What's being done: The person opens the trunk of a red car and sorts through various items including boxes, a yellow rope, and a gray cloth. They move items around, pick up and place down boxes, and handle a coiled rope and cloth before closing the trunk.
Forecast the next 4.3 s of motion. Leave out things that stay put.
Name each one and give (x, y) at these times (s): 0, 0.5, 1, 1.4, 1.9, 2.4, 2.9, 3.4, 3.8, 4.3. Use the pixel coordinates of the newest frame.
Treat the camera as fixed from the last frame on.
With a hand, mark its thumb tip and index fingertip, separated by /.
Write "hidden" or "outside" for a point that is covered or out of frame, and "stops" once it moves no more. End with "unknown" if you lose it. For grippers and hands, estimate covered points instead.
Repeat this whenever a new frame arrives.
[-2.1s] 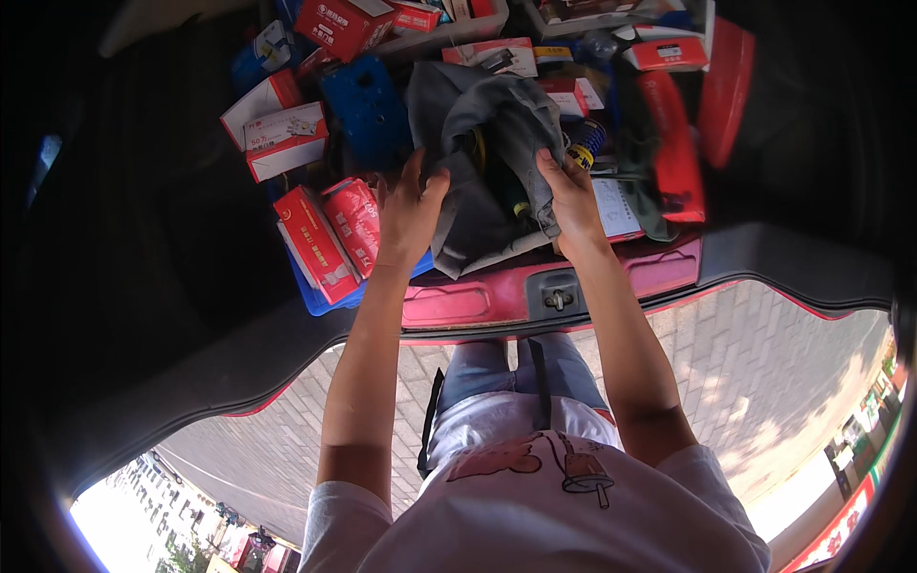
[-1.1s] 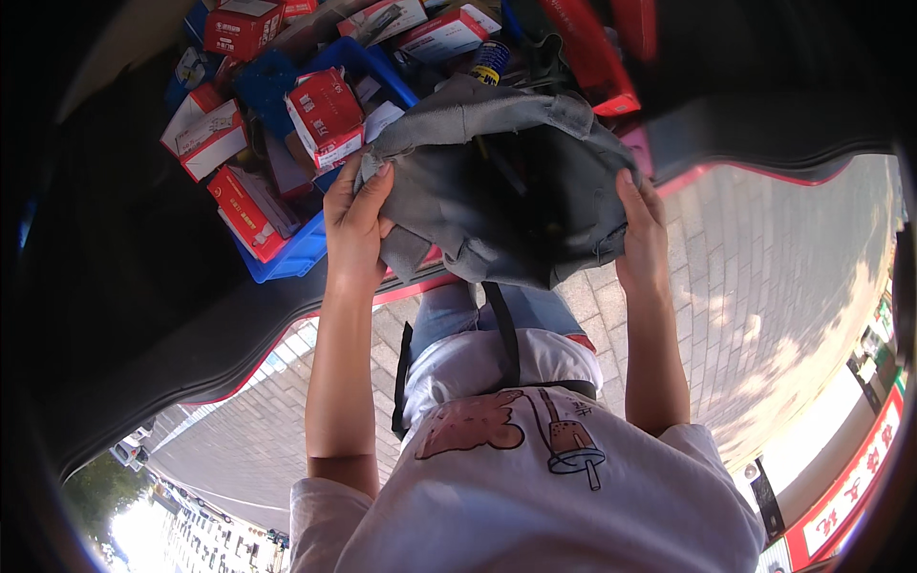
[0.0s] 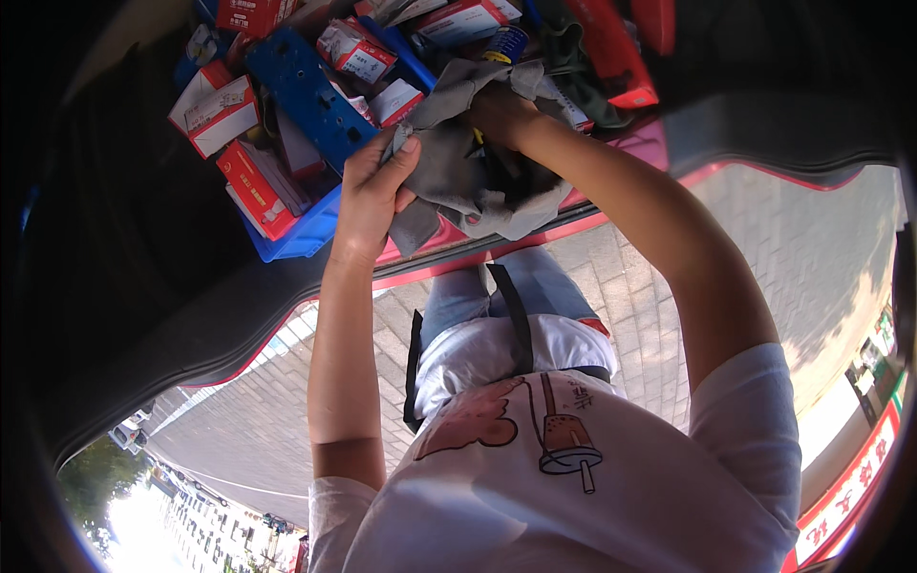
gray cloth bag: (480, 158) (458, 164) (421, 175) (421, 175) (421, 175) (444, 163) (433, 417) (387, 543) (353, 551) (195, 480)
scissors with red and yellow handles: hidden (524, 166) (517, 230) (511, 245) (484, 244) (442, 199) (482, 364) hidden hidden hidden
left hand: (413, 136)/(423, 143) (381, 164)/(383, 171) (395, 249)/(436, 223) (485, 296)/(513, 275) (363, 211)/(329, 189) (415, 201)/(407, 198) (387, 435)/(388, 429) (429, 555)/(422, 556) (357, 556)/(353, 554) (229, 497)/(229, 491)
right hand: (473, 115)/(461, 104) (566, 163)/(574, 153) (595, 244)/(588, 234) (531, 266)/(516, 266) (477, 230)/(469, 240) (497, 170)/(524, 138) (555, 393)/(545, 358) (417, 534)/(413, 522) (368, 536)/(365, 530) (200, 475)/(200, 467)

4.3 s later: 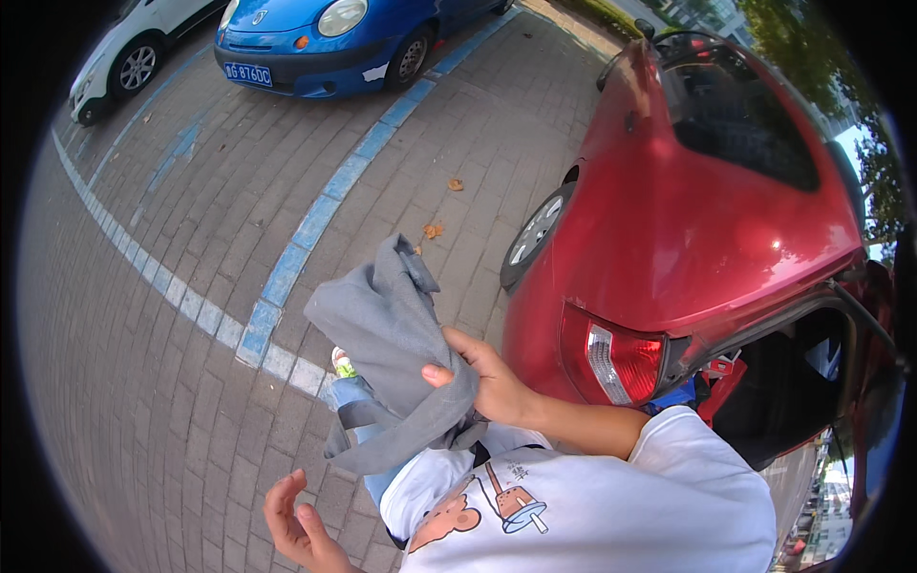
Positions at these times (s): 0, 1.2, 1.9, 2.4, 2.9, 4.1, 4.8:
gray cloth bag: (394, 351) (599, 95) (567, 74) (628, 84) (671, 118) (649, 134) (651, 138)
red car rear door: (628, 89) (649, 113) (584, 30) (552, 48) (574, 48) stops
left hand: (296, 499)/(283, 479) (639, 111)/(640, 110) (541, 6)/(542, 13) outside (542, 24)/(540, 26) (576, 61)/(571, 64) (639, 82)/(640, 85)
right hand: (424, 369)/(411, 355) (601, 90)/(592, 95) (588, 64)/(581, 65) (649, 71)/(646, 75) (680, 97)/(680, 102) (651, 124)/(656, 130) (623, 100)/(626, 106)

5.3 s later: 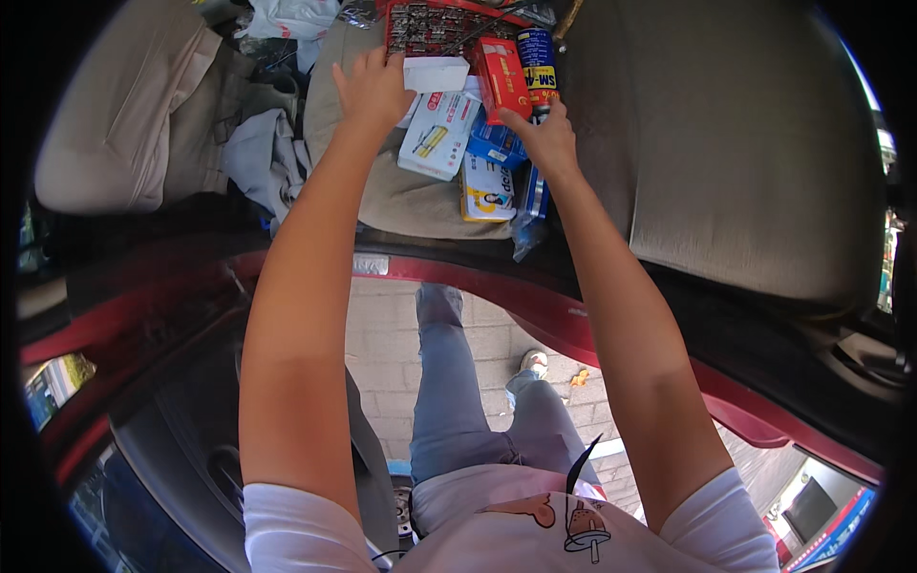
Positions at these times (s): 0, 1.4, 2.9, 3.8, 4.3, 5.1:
long red box: (502, 79) (487, 131) (482, 92) (468, 98) stops
oblong small white box: (434, 74) (367, 112) stops
blue and yellow spray can: (537, 69) (537, 69) outside outside stops
left hand: (407, 94)/(399, 55) (350, 90)/(318, 95) (465, 85)/(466, 50) (331, 26)/(326, 31) stops
right hand: (499, 115)/(552, 105) (466, 114)/(500, 119) unknown

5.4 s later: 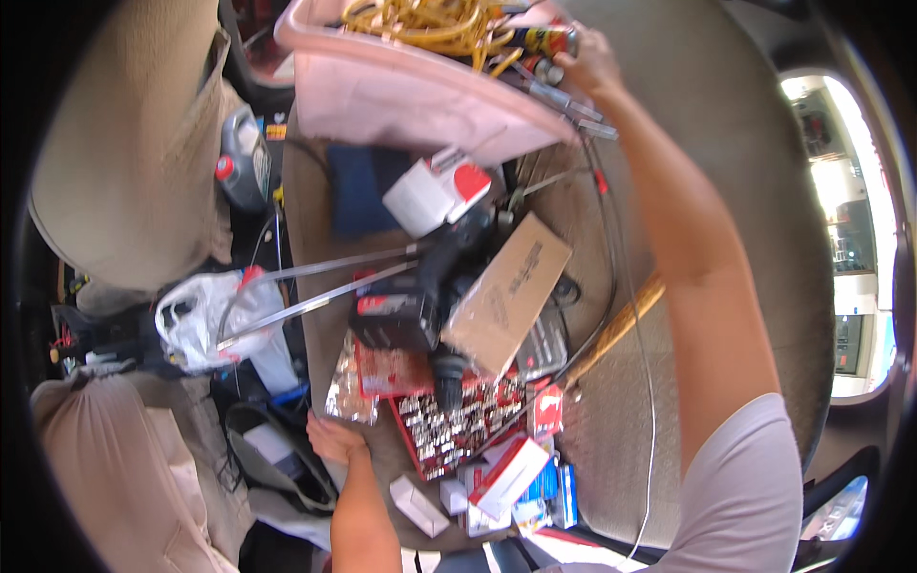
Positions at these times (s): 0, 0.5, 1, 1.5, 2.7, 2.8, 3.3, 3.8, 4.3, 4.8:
oblong small white box: (418, 506) (418, 506) (418, 506) (418, 506) outside outside outside outside outside outside
white and red open carton: (437, 191) (434, 189) (406, 179) (575, 484) outside outside outside (432, 555) (402, 556) (410, 571)
tiny white box: (453, 496) (453, 496) (453, 496) (453, 496) (453, 496) (453, 496) (453, 496) (460, 506) (428, 501) (444, 484)
left hand: (321, 414)/(309, 407) (322, 417)/(310, 409) (322, 414)/(311, 406) (322, 425)/(310, 420) outside outside outside outside outside outside
right hand: (553, 53)/(574, 24) (447, 228)/(464, 168) (431, 209)/(412, 155) (573, 514)/(579, 469) outside outside outside (472, 544)/(468, 538) (446, 536)/(438, 516) (528, 503)/(496, 494)

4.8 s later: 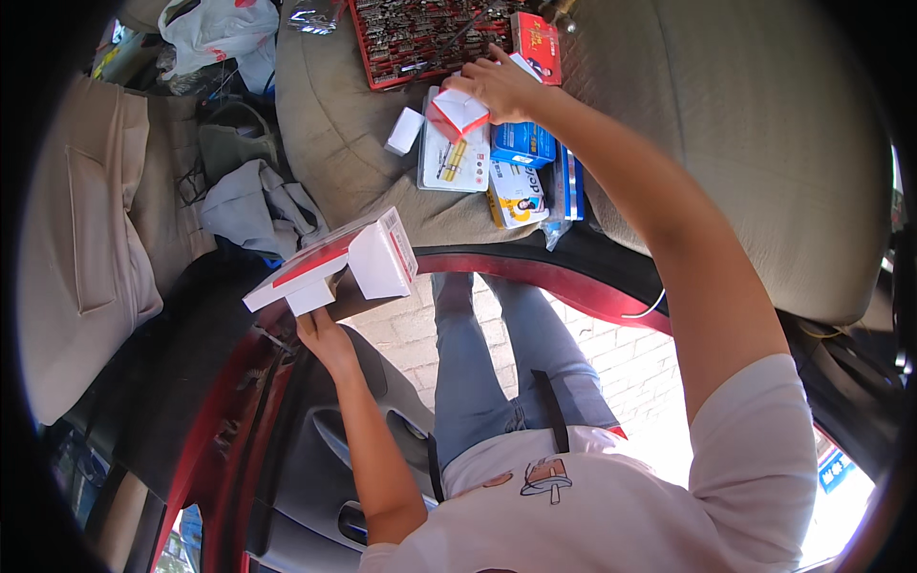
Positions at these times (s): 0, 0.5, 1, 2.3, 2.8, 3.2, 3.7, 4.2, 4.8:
long red box: (480, 100) (557, 265) (522, 256) (445, 115) (461, 169) (460, 142) stops
oblong small white box: (308, 294) (284, 232) (372, 153) stops
white and red open carton: (341, 265) (302, 206) (354, 127) stops
blue and silver hinged tin: (570, 183) (570, 183) (570, 183) (475, 198) (532, 184) (539, 182) (587, 175) (616, 169) (620, 168)
left hand: (310, 298)/(309, 287) (310, 246)/(298, 243) (468, 217)/(467, 218) (454, 178)/(468, 170) (465, 160)/(449, 145) (481, 153)/(441, 127) (631, 170)/(618, 155) (600, 152)/(621, 129) (577, 150)/(614, 133)
right hand: (498, 124)/(447, 85) (624, 249)/(540, 238) (574, 232)/(521, 237) (510, 257)/(565, 182) (553, 196)/(547, 156) (544, 200)/(567, 149) (671, 223)/(682, 134) (735, 226)/(706, 124) (749, 220)/(715, 134)

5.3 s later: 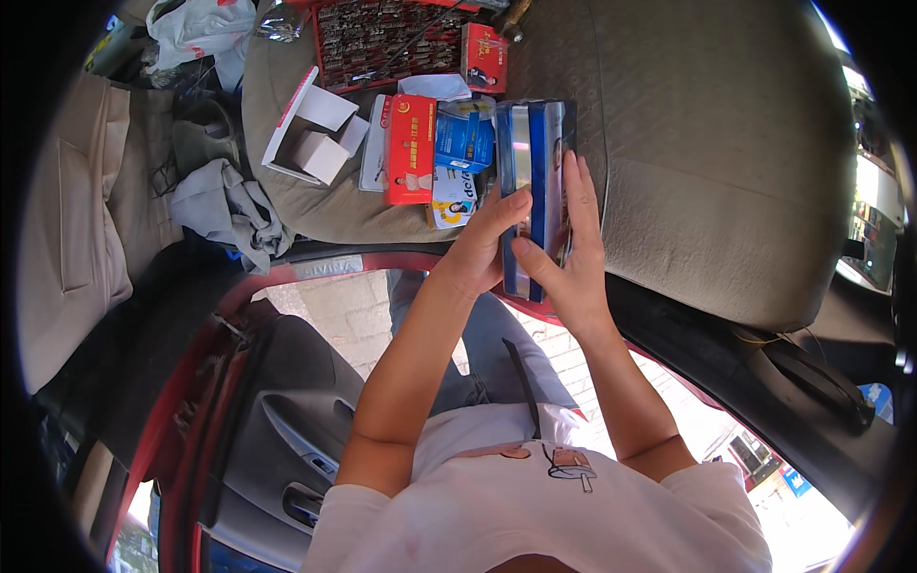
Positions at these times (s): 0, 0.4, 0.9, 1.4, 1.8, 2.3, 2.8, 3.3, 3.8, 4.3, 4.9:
oblong small white box: (319, 156) (319, 156) (319, 156) (319, 156) (319, 156) (319, 156) (319, 156) (319, 156) (319, 156) (281, 172) (215, 176)
white and red open carton: (308, 132) (308, 132) (308, 132) (308, 132) (308, 132) (308, 132) (308, 132) (308, 132) (308, 132) (282, 135) (230, 142)
blue and silver hinged tin: (534, 198) (535, 205) (565, 225) (573, 256) (571, 257) (572, 253) (560, 250) (456, 297) (434, 185) (322, 163) (359, 210)
left hand: (522, 189)/(540, 164) (420, 182)/(498, 161) (410, 188)/(489, 143) (409, 198)/(513, 175) (397, 208)/(518, 180) (444, 221)/(519, 198) (525, 251)/(570, 212) (448, 292)/(470, 253) (303, 183)/(274, 148) (268, 192)/(234, 169) (219, 178)/(202, 178)
right hand: (511, 243)/(573, 157) (671, 253)/(613, 214) (734, 354)/(696, 267) (706, 338)/(668, 259) (704, 350)/(653, 233) (662, 347)/(642, 213) (515, 327)/(607, 212) (486, 341)/(497, 249) (459, 208)/(471, 197) (332, 158)/(357, 142) (375, 220)/(393, 198)

